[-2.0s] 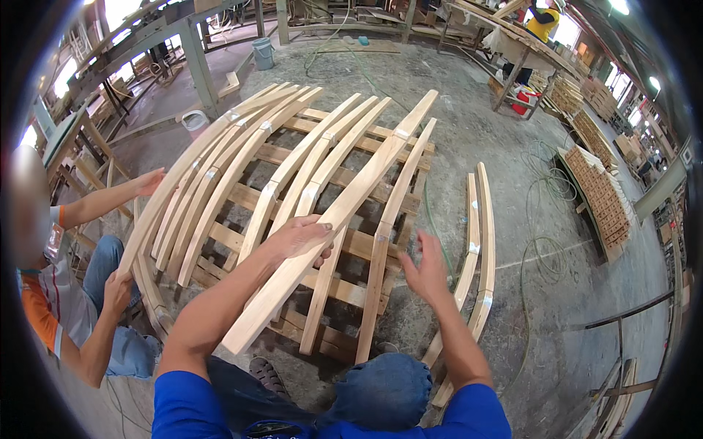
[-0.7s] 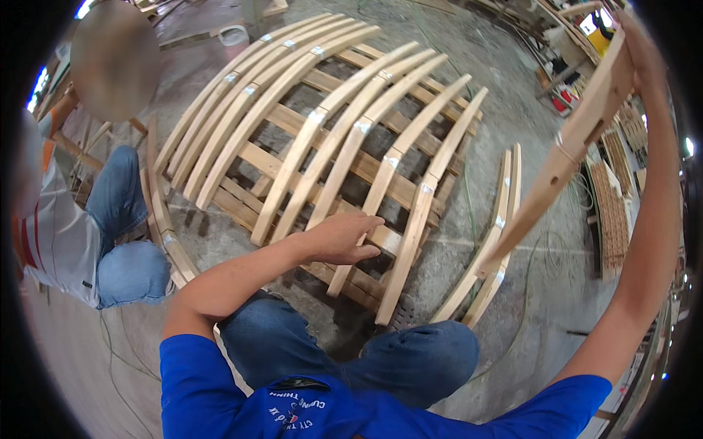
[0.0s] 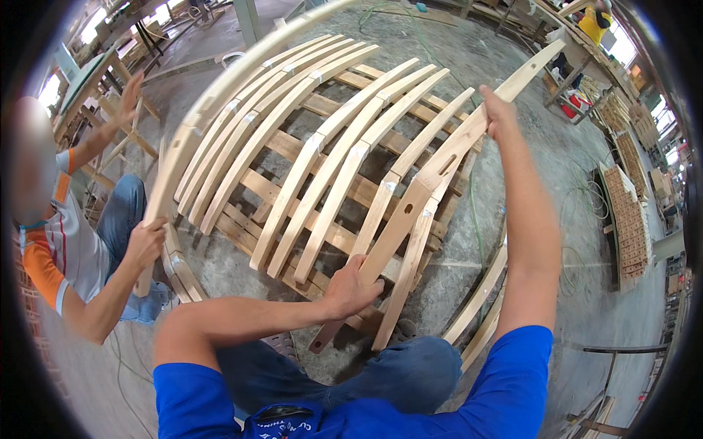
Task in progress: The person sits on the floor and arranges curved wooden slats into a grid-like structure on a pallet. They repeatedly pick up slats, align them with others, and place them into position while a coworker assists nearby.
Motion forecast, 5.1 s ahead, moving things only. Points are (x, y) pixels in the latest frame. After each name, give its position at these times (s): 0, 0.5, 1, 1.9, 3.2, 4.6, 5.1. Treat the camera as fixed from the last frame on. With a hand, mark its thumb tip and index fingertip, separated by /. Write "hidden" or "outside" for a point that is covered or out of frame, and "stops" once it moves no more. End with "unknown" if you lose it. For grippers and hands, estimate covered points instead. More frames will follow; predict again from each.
curved wooden slat with slots: (437, 176) (406, 170) (413, 182) (407, 194) stops
curved wooden slat with tape: (360, 149) (360, 149) (360, 149) (360, 149) (360, 149) (372, 151) (361, 169)
left hand: (383, 287)/(368, 262) (387, 259)/(378, 249) (396, 261)/(386, 252) (389, 268)/(377, 258) (365, 236)/(351, 219) (346, 231)/(331, 220) (338, 252)/(323, 239)
right hand: (482, 81)/(487, 94) (469, 211)/(472, 208) (395, 295)/(410, 283) (391, 296)/(408, 282) (396, 300)/(415, 285) (407, 281)/(416, 268) (406, 282)/(414, 269)

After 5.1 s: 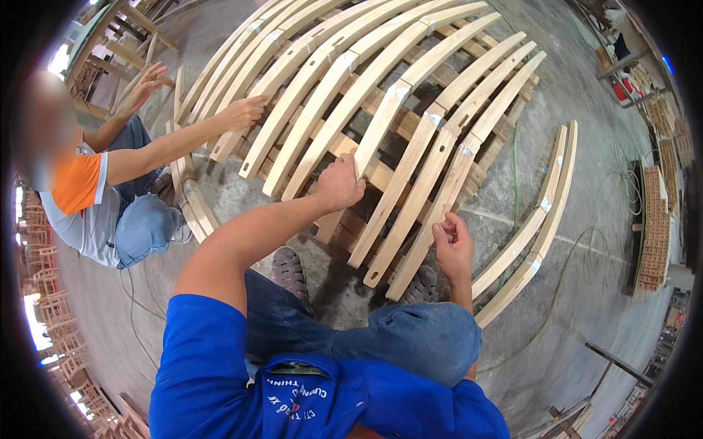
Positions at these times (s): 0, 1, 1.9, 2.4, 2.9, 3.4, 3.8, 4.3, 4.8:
curved wooden slat with two tape patches: (545, 204) (545, 204) (543, 206) (654, 137) hidden (475, 70) (490, 139) (548, 166) (563, 120)
left hand: (362, 182)/(348, 167) (362, 183)/(351, 164) (323, 122)/(317, 108) (362, 84)/(359, 81) outside unknown
right hand: (434, 227)/(444, 213) (450, 247)/(461, 240) (483, 276)/(486, 279) (566, 266)/(562, 247) (627, 180)/(648, 190) (632, 217)/(646, 224) (641, 223)/(653, 220) (622, 247)/(636, 228) unknown

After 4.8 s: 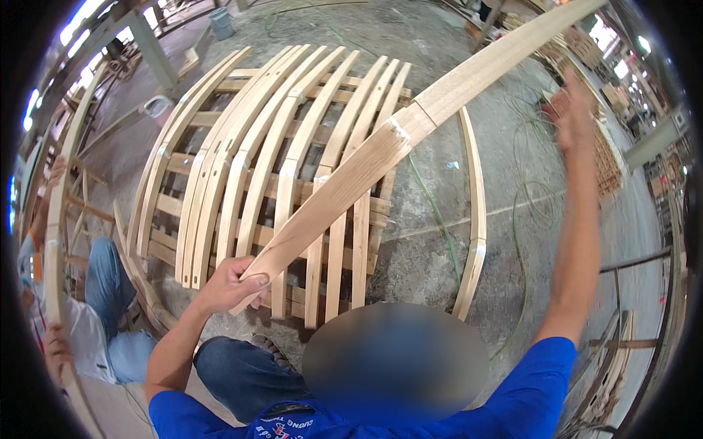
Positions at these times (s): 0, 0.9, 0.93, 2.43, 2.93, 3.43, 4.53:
curved wooden slat with two tape patches: (406, 126) (350, 129) (350, 128) (428, 171) (424, 183) (424, 162) (413, 184)
curved wooden slat with slots and tape: (478, 244) (478, 244) (478, 244) (484, 239) (488, 221) (409, 114) (290, 164)
left hand: (267, 280)/(269, 278) (274, 307)/(269, 300) (275, 304)/(266, 295) (420, 266)/(411, 251) (415, 277)/(401, 257) (389, 258)/(391, 269) (285, 278)/(269, 268)
right hand: (566, 64)/(564, 62) (392, 51)/(403, 54) (393, 49)/(403, 53) (479, 303)/(472, 305) (467, 298)/(473, 293) (401, 195)/(404, 192) (288, 241)/(295, 241)

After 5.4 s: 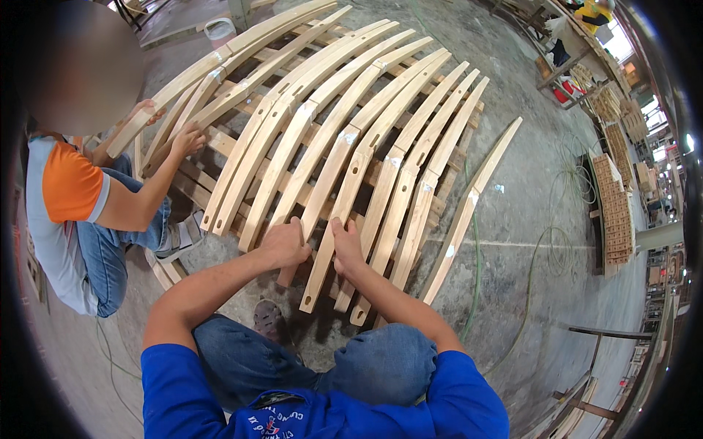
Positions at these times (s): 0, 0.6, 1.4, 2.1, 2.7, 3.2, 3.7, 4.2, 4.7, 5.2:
curved wooden slat with slots and tape: (327, 127) (327, 127) (327, 127) (327, 127) (328, 124) (330, 122) (331, 125) (334, 121) (341, 116) (344, 94)
left hand: (307, 247)/(292, 232) (303, 254)/(287, 238) (364, 250)/(348, 241) (363, 246)/(346, 240) (287, 205)/(278, 197) (293, 212)/(278, 206) (288, 223)/(276, 213) (299, 211)/(290, 199) (294, 213)/(280, 204) (300, 193)/(292, 185)
right hand: (336, 216)/(334, 215) (336, 240)/(353, 212) (397, 260)/(412, 246) (397, 261)/(411, 249) (402, 261)/(413, 249) (427, 290)/(440, 286) (420, 290)/(433, 284) (419, 289)/(433, 284) (418, 291)/(436, 284) (452, 269)/(467, 264)

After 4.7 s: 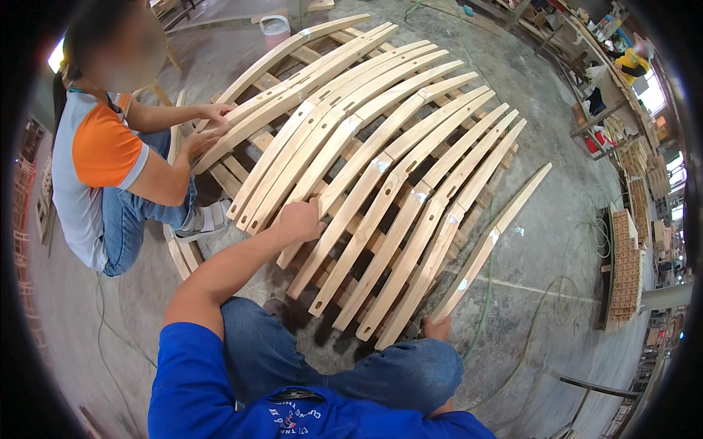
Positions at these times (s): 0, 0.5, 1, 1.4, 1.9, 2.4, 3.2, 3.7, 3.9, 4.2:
curved wooden slat with slots and tape: (379, 136) (387, 114) (437, 97) (490, 117) (585, 145) (641, 72) (418, 167) (354, 149) stops
left hand: (319, 222)/(307, 211) (330, 205)/(322, 195) (331, 226)/(334, 214) (333, 257)/(339, 239) (339, 223)/(337, 200) (339, 231)/(336, 178) (272, 252)/(284, 215) (286, 261)/(282, 228) (305, 254)/(297, 231) (315, 241)/(306, 223)
right hand: (424, 317)/(442, 313) (461, 300)/(476, 298) (508, 99)/(485, 102) (559, 72)/(535, 69) (658, 98)/(640, 97) (636, 118)/(647, 108) (471, 171)/(469, 148) (388, 128)/(380, 122) (378, 129)/(373, 124) (383, 130)/(379, 127)

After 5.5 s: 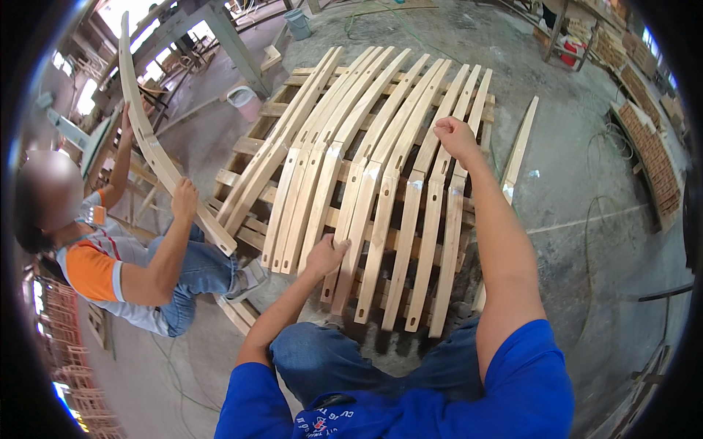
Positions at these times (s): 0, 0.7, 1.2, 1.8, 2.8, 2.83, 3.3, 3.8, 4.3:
left hand: (347, 238)/(332, 236) (341, 241)/(326, 241) (337, 243)/(321, 232) (350, 234)/(340, 223) (322, 226)/(319, 223) stops
right hand: (433, 130)/(435, 128) (434, 149)/(435, 153) (431, 148)/(430, 149) (415, 146)/(415, 146) (430, 146)/(432, 148) stops

